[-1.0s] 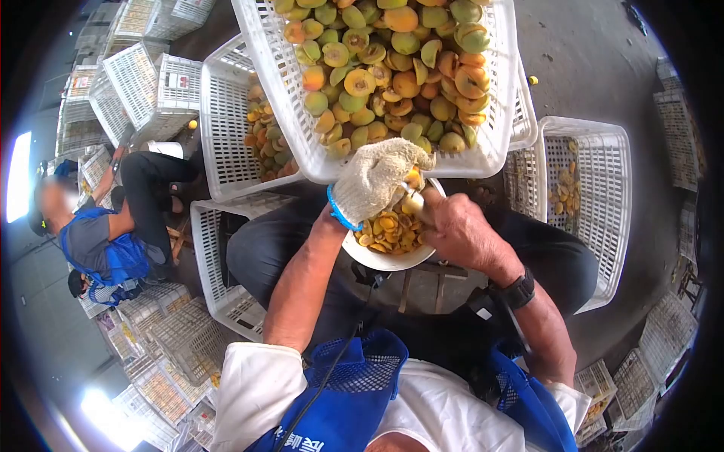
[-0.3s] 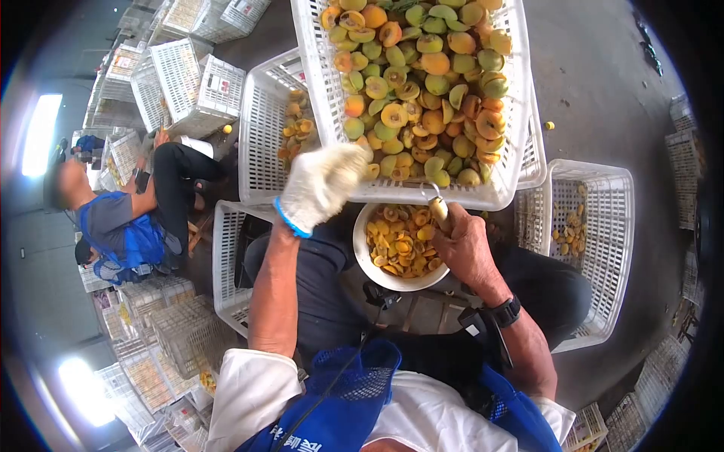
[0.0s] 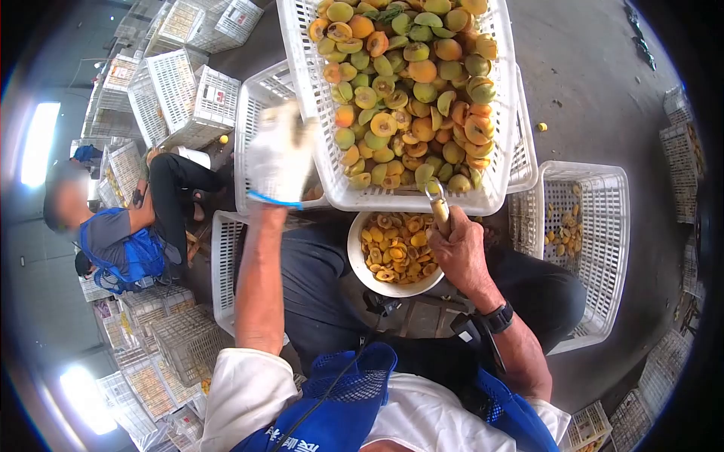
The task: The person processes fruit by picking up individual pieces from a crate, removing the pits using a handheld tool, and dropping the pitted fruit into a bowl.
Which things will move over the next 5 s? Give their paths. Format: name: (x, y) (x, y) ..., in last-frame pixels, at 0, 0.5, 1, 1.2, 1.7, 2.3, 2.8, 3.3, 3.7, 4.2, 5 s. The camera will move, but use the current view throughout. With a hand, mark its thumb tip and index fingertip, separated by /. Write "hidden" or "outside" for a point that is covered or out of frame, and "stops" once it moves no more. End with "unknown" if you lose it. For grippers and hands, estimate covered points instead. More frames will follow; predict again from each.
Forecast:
wooden-handled pitting tool: (439, 208) (439, 203) (464, 175) (449, 173) (431, 196) (430, 193) (432, 191) (430, 216) (429, 219) (416, 247) (400, 263)
yellow peach half: hidden hidden (422, 189) (413, 196) (406, 180) (415, 175) (419, 186) (424, 198) (426, 199) (391, 185) hidden
left hand: (317, 125)/(299, 104) (393, 147)/(384, 129) (422, 188)/(415, 181) (409, 172)/(429, 176) (390, 159)/(418, 161) (404, 164)/(415, 152) (417, 173)/(418, 160) (418, 185)/(430, 187) (423, 188)/(435, 189) (382, 161)/(404, 172) (270, 122)/(261, 107)
right hand: (431, 234)/(444, 226) (431, 224)/(442, 216) (440, 192)/(446, 183) (428, 193)/(436, 183) (431, 228)/(442, 215) (428, 223)/(441, 212) (435, 223)/(441, 211) (439, 241)/(444, 226) (426, 248)/(426, 242) (422, 275)/(423, 265) (414, 277)/(418, 272)

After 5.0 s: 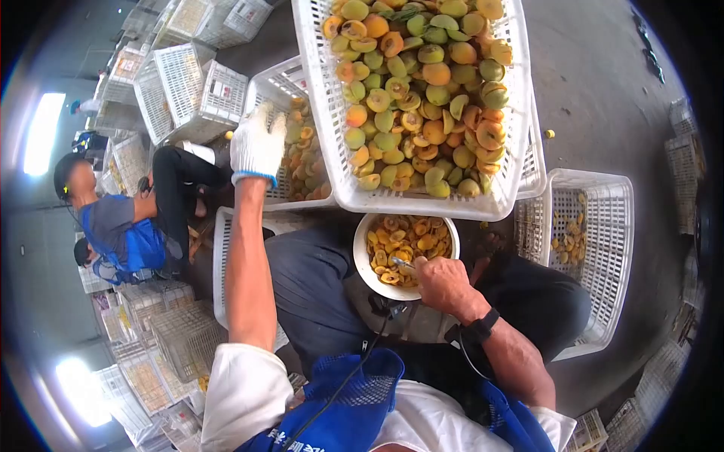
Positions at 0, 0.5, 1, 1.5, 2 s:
wooden-handled pitting tool: (407, 267) (414, 232) (471, 185) (463, 179) (439, 195)
yellow-green peach half: hidden hidden (421, 157) (436, 180) (423, 177)
left hand: (280, 118)/(272, 103) (386, 104)/(380, 83) (420, 150)/(411, 137) (426, 172)/(440, 169) (409, 162)/(428, 157)
right hand: (421, 281)/(425, 275) (424, 259)/(431, 249) (452, 196)/(454, 192) (440, 188)/(441, 183) (435, 225)/(448, 213)

